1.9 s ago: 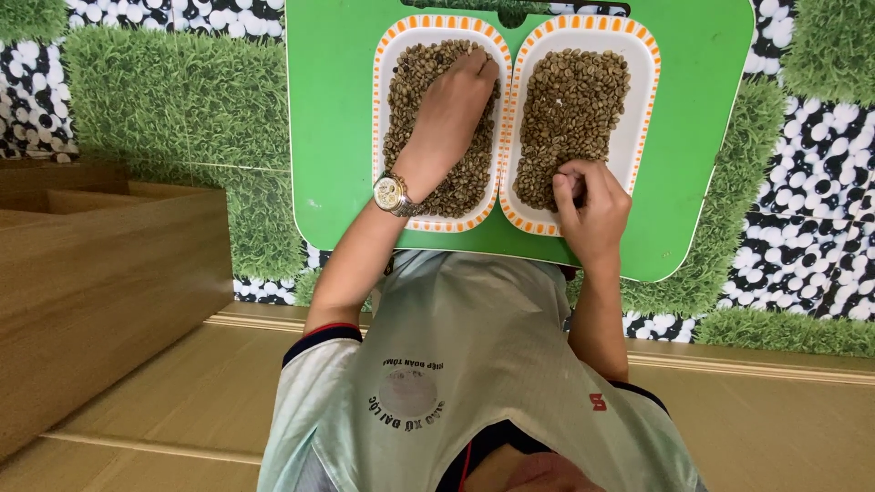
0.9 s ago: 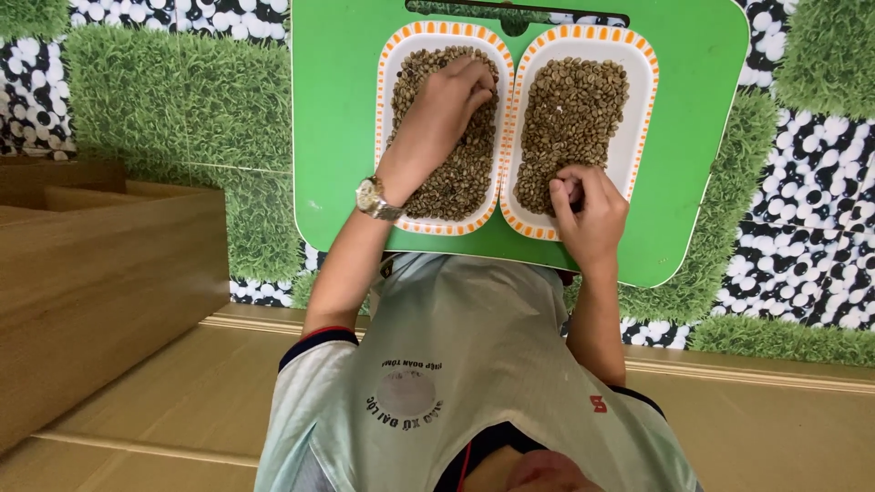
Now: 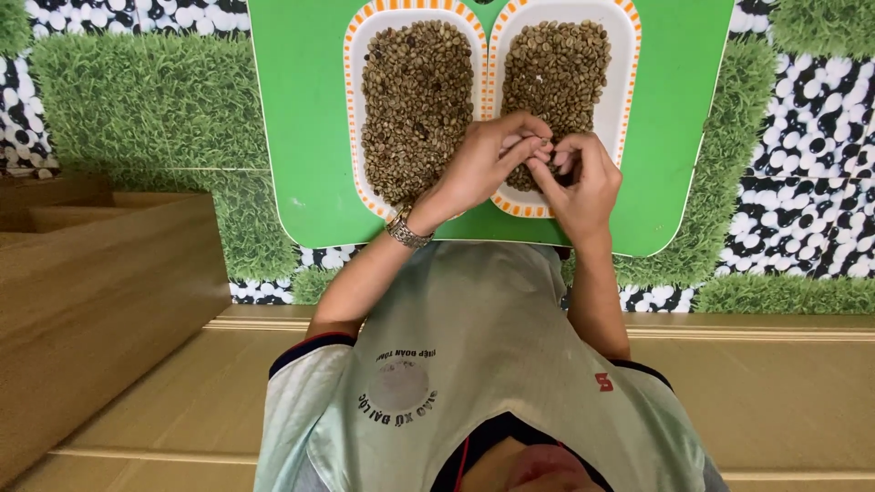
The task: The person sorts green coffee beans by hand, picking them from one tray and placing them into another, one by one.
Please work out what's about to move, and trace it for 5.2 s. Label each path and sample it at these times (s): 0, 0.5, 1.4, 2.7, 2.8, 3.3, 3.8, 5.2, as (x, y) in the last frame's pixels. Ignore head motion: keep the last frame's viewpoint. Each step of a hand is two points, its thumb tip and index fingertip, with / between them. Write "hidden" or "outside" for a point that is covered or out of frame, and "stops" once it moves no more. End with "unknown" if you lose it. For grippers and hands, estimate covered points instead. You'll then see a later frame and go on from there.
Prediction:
left hand: (539, 144)/(552, 132) (543, 151)/(552, 139) (533, 153)/(545, 143) (439, 143)/(434, 113) (434, 140)/(430, 109) (435, 140)/(433, 121) (405, 152)/(429, 120) (423, 123)/(427, 117)
right hand: (532, 152)/(557, 148) (537, 155)/(555, 138) (535, 157)/(546, 139) (538, 152)/(541, 145) (537, 153)/(540, 144) (535, 153)/(540, 145) stops

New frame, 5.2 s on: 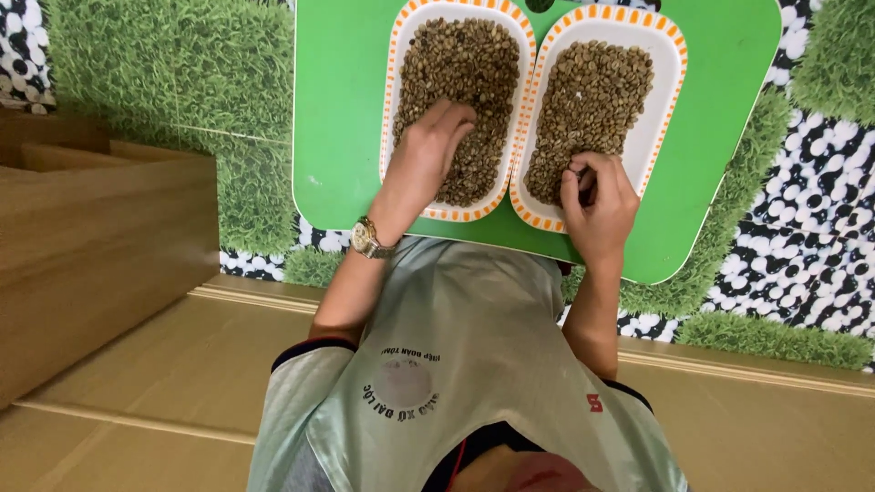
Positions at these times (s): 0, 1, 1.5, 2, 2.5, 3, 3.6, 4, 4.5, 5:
small handful of green coffee beans: hidden (502, 126) (576, 159) (574, 166) (566, 175) (570, 173) (576, 178) (577, 174) (587, 169) (590, 161)
left hand: (470, 121)/(474, 116) (495, 107)/(525, 92) (567, 140)/(602, 123) (566, 149)/(599, 133) (561, 160)/(593, 140) (563, 161)/(597, 140) (573, 169)/(600, 144) (570, 166)/(595, 141) (572, 173)/(592, 141) (574, 168)/(593, 133)
right hand: (571, 167)/(574, 161) (573, 174)/(581, 161) (572, 166)/(594, 164) (600, 162)/(606, 161) (603, 159)/(608, 163) (585, 163)/(604, 164) (590, 163)/(601, 168) stops

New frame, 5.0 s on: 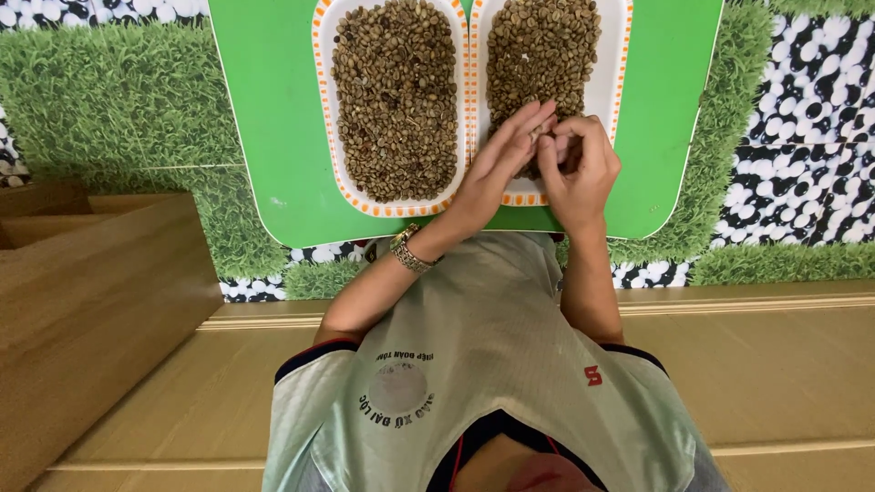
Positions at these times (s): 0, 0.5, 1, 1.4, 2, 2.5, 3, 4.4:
left hand: (524, 140)/(541, 99) (524, 142)/(537, 97) (533, 139)/(547, 91) (550, 170)/(552, 100) (369, 130)/(360, 121) (371, 121)/(366, 104) stops
right hand: (547, 132)/(556, 132) (548, 127)/(552, 127) (527, 131)/(553, 127) (546, 127)/(554, 125) (535, 134)/(544, 132) stops

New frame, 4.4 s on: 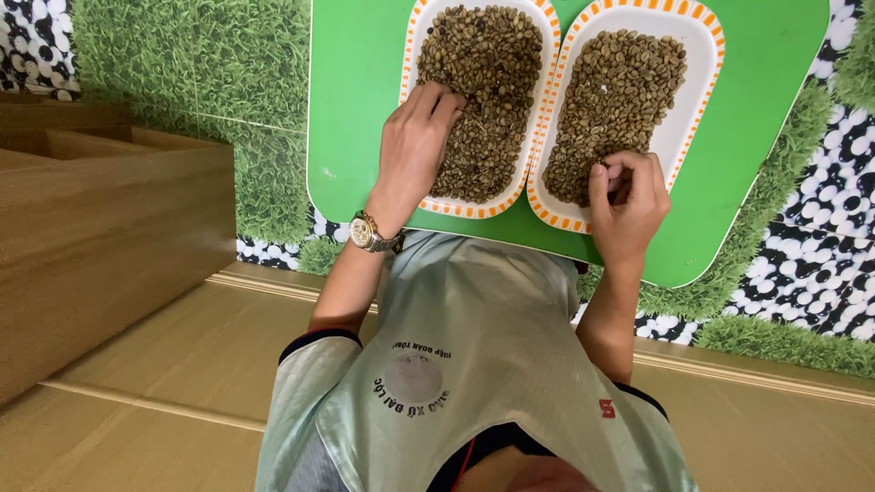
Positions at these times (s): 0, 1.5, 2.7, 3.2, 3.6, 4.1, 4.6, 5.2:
left hand: (452, 109)/(456, 101) (583, 163)/(585, 170) (466, 92)/(478, 68) (465, 91)/(475, 70) (455, 90)/(468, 70) (457, 90)/(465, 72) (516, 136)/(520, 135) (565, 178)/(559, 174)

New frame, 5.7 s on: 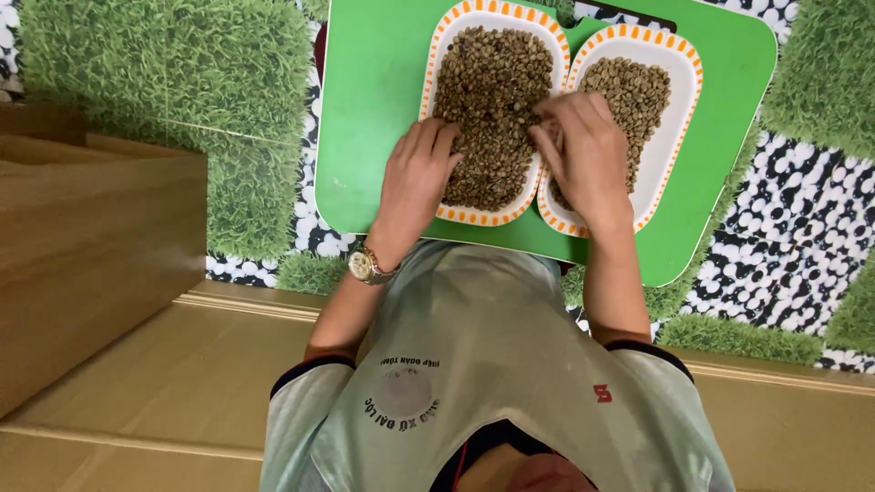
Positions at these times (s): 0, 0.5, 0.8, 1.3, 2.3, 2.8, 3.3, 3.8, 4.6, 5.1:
left hand: (463, 152)/(457, 128) (445, 149)/(448, 121) (450, 147)/(451, 124) (459, 135)/(454, 108) (452, 131)/(456, 117) (463, 130)/(462, 124) (467, 145)/(465, 137) (477, 145)/(475, 141) (520, 181)/(524, 176) (539, 188)/(542, 184)
right hand: (535, 126)/(541, 113) (515, 111)/(518, 97) (517, 109)/(519, 99) (552, 138)/(555, 130) (509, 157)/(512, 149) (509, 160)/(503, 145) (500, 161)/(507, 151) (524, 149)/(520, 143) (528, 178)/(538, 175) (533, 184)/(541, 191)

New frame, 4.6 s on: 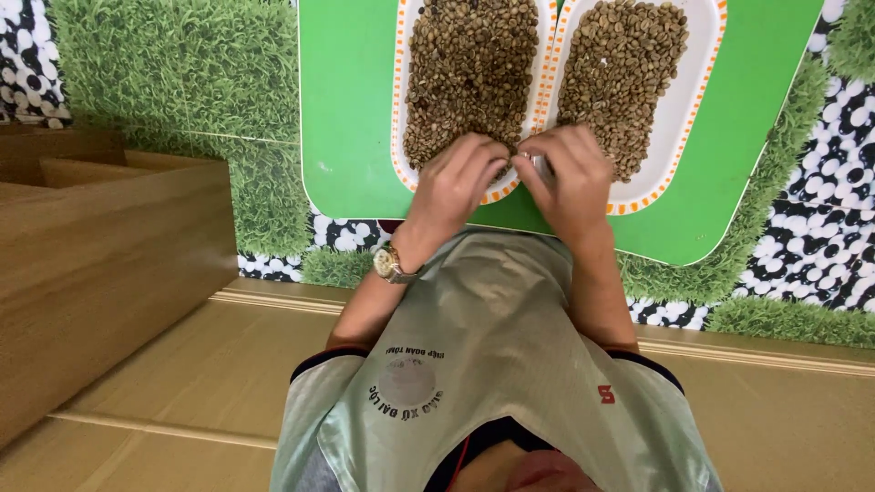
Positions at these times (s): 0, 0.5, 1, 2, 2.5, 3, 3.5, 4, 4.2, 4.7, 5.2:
left hand: (503, 157)/(507, 151) (520, 162)/(523, 159) (558, 158)/(574, 147) (483, 111)/(507, 90) (480, 117)/(502, 91) (492, 116)/(504, 92) (493, 111)/(502, 90) (552, 148)/(573, 144) (550, 145)/(571, 141) (557, 151)/(565, 143) (470, 115)/(473, 97)
right hand: (511, 153)/(523, 149) (518, 159)/(529, 166) (564, 153)/(572, 156) (567, 151)/(578, 148) (566, 152)/(574, 149) (565, 153)/(574, 149) (565, 153)/(575, 149) (561, 151)/(567, 154) (569, 146)/(569, 153) (573, 147)/(569, 149) (572, 148)/(574, 147)

